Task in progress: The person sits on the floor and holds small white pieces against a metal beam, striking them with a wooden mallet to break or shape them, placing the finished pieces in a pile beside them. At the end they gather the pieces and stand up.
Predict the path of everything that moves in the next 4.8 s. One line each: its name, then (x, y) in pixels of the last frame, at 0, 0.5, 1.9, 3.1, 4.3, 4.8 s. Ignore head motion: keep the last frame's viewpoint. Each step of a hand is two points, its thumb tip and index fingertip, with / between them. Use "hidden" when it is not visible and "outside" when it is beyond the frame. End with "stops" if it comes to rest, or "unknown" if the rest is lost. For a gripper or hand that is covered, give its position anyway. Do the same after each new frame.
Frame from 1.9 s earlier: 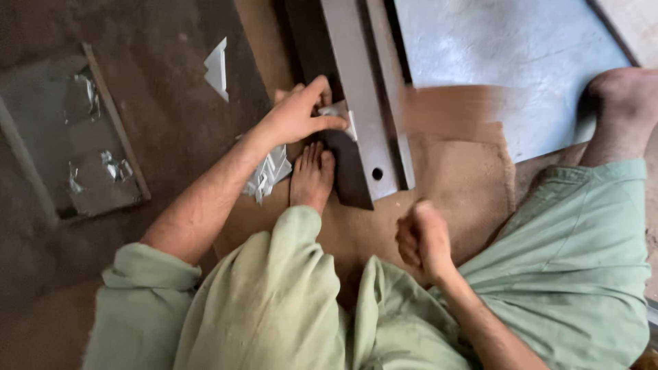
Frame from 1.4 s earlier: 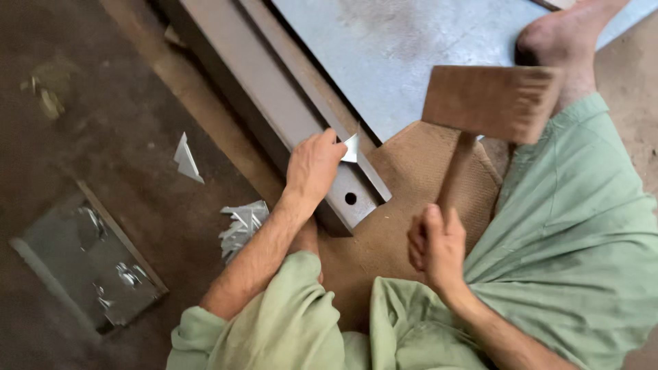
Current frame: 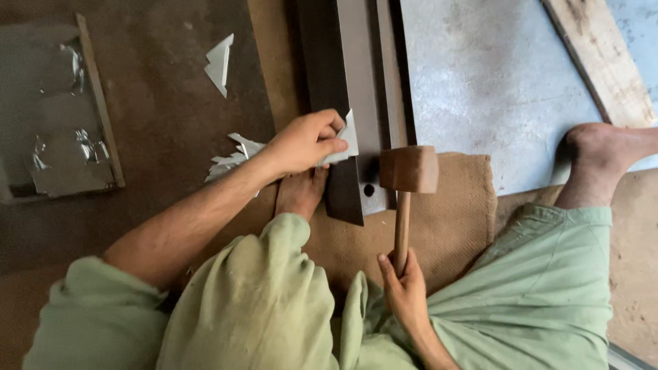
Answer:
wooden mallet: (407, 187) (504, 202) (484, 162) (431, 194) (388, 196) (401, 188)
small white triangular piece: (344, 142) (348, 138) (343, 141) (392, 169) hidden hidden
small white triangular piece: (219, 65) (219, 65) (219, 65) (219, 65) (218, 60) (348, 144)
left hand: (344, 144)/(340, 137) (347, 143)/(340, 136) (348, 141)/(330, 141) (378, 155)/(377, 158) (220, 82)/(203, 52) (348, 142)/(347, 134)
right hand: (383, 258)/(390, 266) (417, 271)/(421, 273) (432, 224)/(411, 247) (398, 262)/(389, 267) (383, 259)/(383, 269) (398, 259)/(398, 268)

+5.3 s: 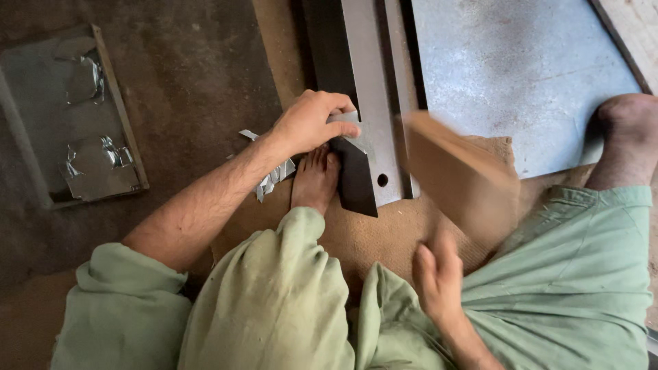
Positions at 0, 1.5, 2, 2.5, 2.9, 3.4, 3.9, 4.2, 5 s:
wooden mallet: (458, 190) (480, 171) (473, 147) (453, 144) (514, 111) (408, 167) (415, 152) (412, 153) (435, 172)
small white triangular piece: (351, 128) (391, 121) (404, 130) (405, 134) (403, 188) (359, 137) (357, 135) (356, 134) (354, 150)
left hand: (355, 132)/(348, 116) (362, 116)/(355, 106) (380, 127)/(382, 136) (384, 132)/(383, 139) (411, 191)/(407, 169) (355, 137)/(355, 136) (356, 136)/(355, 132) (354, 136)/(349, 139) (336, 166)/(335, 153)
right hand: (421, 247)/(424, 255) (448, 236)/(435, 252) (422, 215)/(413, 223) (414, 212)/(410, 228) (413, 209)/(431, 200) (407, 242)/(409, 252) (411, 238)/(408, 248) (410, 229)/(406, 249) (425, 239)/(428, 257)

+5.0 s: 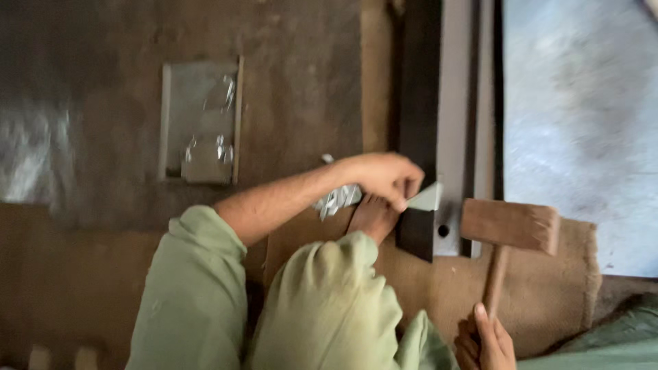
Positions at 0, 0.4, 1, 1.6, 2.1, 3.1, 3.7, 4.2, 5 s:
wooden mallet: (506, 238) (656, 292) (554, 255) (533, 255) (601, 251) stops
small white triangular piece: (427, 196) (485, 211) (485, 215) (481, 216) hidden hidden hidden hidden hidden
long metal beam: (447, 123) (447, 123) (447, 123) (447, 123) (447, 123) (469, 77) (500, 78) (505, 18) (505, 18)
left hand: (405, 208)/(407, 195) (474, 192)/(474, 198) (480, 194)/(475, 195) (472, 191)/(471, 191) (413, 164)/(396, 132) (439, 155)/(440, 141) (473, 167)/(448, 138) (300, 252)/(293, 243) (205, 308)/(209, 296)
right hand: (479, 308)/(478, 329) (516, 328)/(510, 344) (488, 315)/(467, 324) (491, 324)/(477, 330) (444, 274)/(445, 255) (457, 257)/(446, 238) (557, 253)/(506, 222) unknown

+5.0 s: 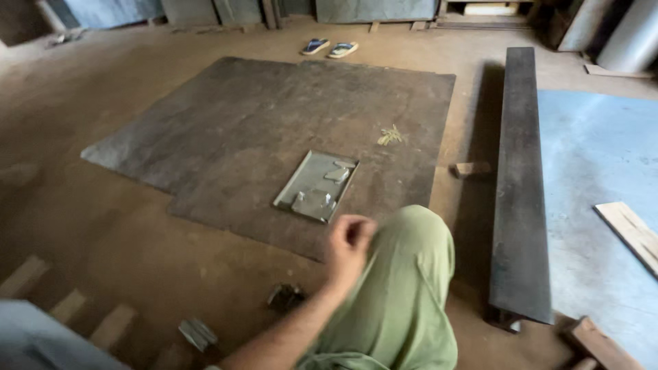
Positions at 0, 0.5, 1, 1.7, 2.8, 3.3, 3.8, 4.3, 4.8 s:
long metal beam: (520, 185) (520, 185) (520, 185) (522, 185) (481, 168) (487, 159) (482, 172) (489, 158) (485, 156)
left hand: (371, 224)/(368, 225) (563, 236)/(550, 212) (509, 293)/(477, 288) (516, 314)/(477, 302) (445, 277)/(409, 275) (466, 255)/(429, 252) (456, 271)/(423, 277) (463, 280)/(417, 274) (464, 283)/(426, 280)
right hand: (614, 312)/(586, 300) (587, 327)/(582, 324) (614, 348)/(582, 348) (536, 308)/(552, 303) (454, 288)/(469, 289) (470, 286)/(480, 294) (502, 245)/(494, 260) (521, 243)/(527, 249) (522, 233)/(529, 244)

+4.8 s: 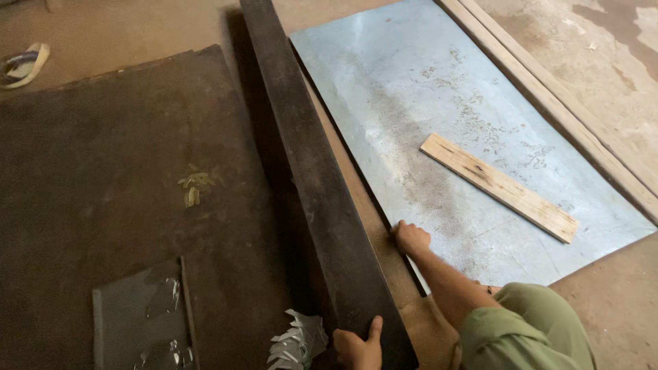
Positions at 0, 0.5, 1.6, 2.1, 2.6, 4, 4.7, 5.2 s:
long metal beam: (314, 175) (309, 178) (359, 193) (370, 225) (367, 229) (365, 216) (364, 218) (353, 203)
left hand: (379, 318)/(346, 336) (368, 327)/(334, 342) (425, 322)/(392, 322) (422, 323)/(390, 325) (414, 320)/(387, 323) (421, 319)/(388, 321) (415, 319)/(393, 318) (407, 312)/(381, 316)
right hand: (390, 222)/(399, 225) (379, 326)/(391, 328) (428, 290)/(440, 302) (426, 284)/(434, 293) (418, 282)/(428, 298) (434, 292)/(427, 303) (417, 294)/(427, 298) (424, 297)/(427, 296)

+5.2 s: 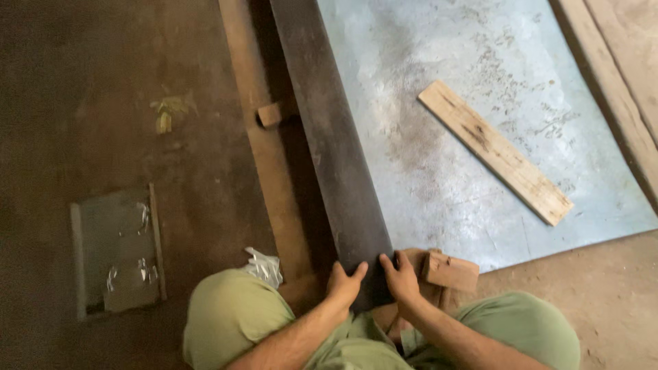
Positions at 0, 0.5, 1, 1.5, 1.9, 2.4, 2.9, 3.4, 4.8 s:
long metal beam: (332, 149) (331, 137) (341, 172) (344, 188) stops
left hand: (365, 264)/(343, 262) (364, 247)/(342, 245) (365, 250)/(336, 248) (308, 234)/(297, 217) (161, 301)/(162, 272) (212, 260)/(197, 255) (251, 274)/(227, 265) (258, 265)/(236, 257) (265, 276)/(269, 267)
right hand: (385, 254)/(391, 252) (380, 243)/(393, 246) (381, 260)/(390, 267) (337, 265)/(394, 228) (344, 255)/(395, 217) (296, 303)/(301, 286) (268, 266)/(272, 238) (270, 270)/(272, 249) (269, 278)/(280, 260)

